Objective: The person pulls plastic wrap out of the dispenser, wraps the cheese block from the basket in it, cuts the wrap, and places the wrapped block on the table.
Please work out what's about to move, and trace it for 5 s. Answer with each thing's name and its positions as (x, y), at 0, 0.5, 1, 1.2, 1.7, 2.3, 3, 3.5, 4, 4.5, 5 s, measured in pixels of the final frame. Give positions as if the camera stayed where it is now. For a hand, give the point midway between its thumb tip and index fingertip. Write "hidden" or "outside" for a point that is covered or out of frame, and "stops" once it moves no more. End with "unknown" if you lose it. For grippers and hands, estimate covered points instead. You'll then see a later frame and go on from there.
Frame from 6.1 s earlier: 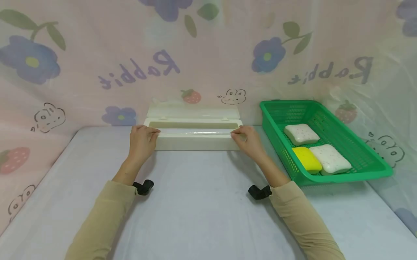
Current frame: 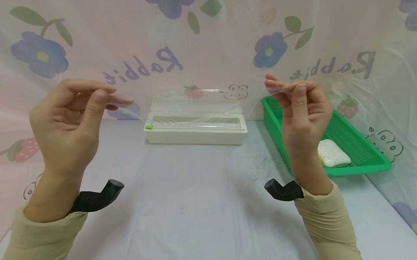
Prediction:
clear plastic wrap sheet: (197, 108) (196, 113) (198, 128) (198, 133) (198, 145) (198, 163) (198, 172) (198, 173) (197, 174) stops
right hand: (293, 85) (297, 96) (285, 119) (278, 125) (258, 141) (244, 176) (241, 192) (241, 199) (251, 187) (284, 151) (315, 138)

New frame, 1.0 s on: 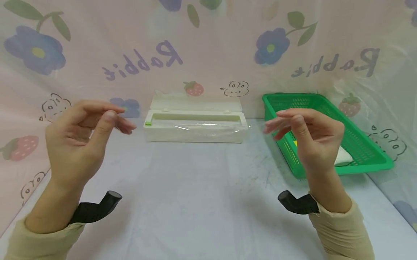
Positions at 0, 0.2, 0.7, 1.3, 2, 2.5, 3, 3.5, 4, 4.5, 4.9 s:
clear plastic wrap sheet: (198, 126) (198, 131) (199, 143) (198, 161) (198, 171) (198, 171) (197, 173) stops
right hand: (288, 117) (281, 123) (260, 140) (245, 174) (242, 191) (242, 198) (252, 186) (286, 150) (317, 136) (312, 147) (315, 151)

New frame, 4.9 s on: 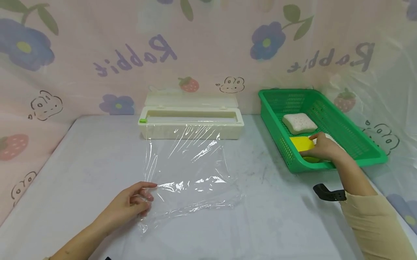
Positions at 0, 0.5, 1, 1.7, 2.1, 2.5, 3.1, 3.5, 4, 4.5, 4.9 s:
yellow cheese block: (304, 148) (305, 142) (307, 140) (293, 118) (259, 126) (232, 138) (202, 154) (192, 164) (191, 173) (194, 175) (198, 175)
left hand: (155, 195) (158, 192) (158, 191) (159, 189) (159, 189) (159, 189) (159, 188) (159, 187) (158, 188) (157, 190) (156, 196)
right hand: (311, 147) (313, 141) (317, 131) (308, 114) (273, 121) (244, 132) (212, 149) (202, 157) (199, 164) (204, 170) (212, 170)

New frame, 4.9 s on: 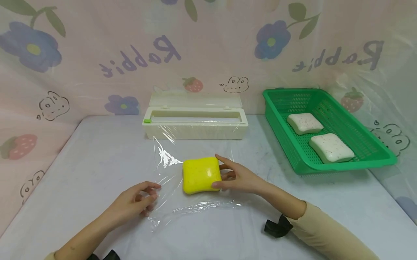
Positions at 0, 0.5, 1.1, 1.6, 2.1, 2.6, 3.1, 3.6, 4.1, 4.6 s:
clear plastic wrap sheet: (197, 174) (197, 174) (197, 174) (198, 176) (199, 177) (197, 165) stops
left hand: (160, 195) (163, 203) (165, 220) (165, 233) (155, 226) (149, 200) (155, 175) (154, 174) (154, 180) (149, 175)
right hand: (216, 171) (234, 183) (245, 190) (251, 211) (255, 215) (252, 187) (242, 172) (239, 173) (238, 178) (244, 172)

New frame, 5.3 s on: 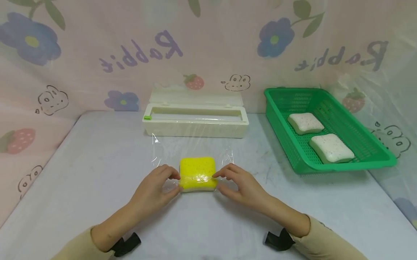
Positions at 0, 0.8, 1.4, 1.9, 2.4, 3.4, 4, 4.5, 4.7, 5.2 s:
clear plastic wrap sheet: (195, 165) (196, 165) (195, 159) (195, 151) (195, 145) (193, 137) (194, 139) (195, 141) (194, 141) (187, 140)
yellow cheese block: (197, 174) (198, 173) (198, 168) (197, 157) (196, 148) (195, 139) (196, 142) stops
left hand: (180, 186) (185, 187) (184, 177) (184, 158) (184, 143) (179, 129) (167, 143) (164, 141) (162, 139) (143, 133)
right hand: (217, 184) (212, 186) (213, 175) (212, 155) (212, 140) (213, 128) (225, 136) (225, 139) (228, 139) (242, 131)

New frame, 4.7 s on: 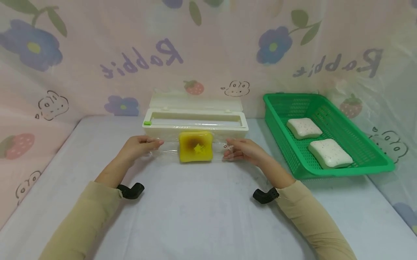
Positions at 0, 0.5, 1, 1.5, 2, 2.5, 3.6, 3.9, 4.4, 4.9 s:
green slide cutter tab: (148, 123) (148, 123) (148, 123) (148, 123) (148, 123) (148, 123) (149, 123) (152, 123) (162, 124) (165, 124)
left hand: (161, 143) (143, 137) (147, 118) (151, 120) (151, 123) stops
right hand: (227, 144) (241, 135) (218, 124) (196, 116) (164, 114) (150, 119) (152, 123) (154, 124) (164, 125) (168, 126)

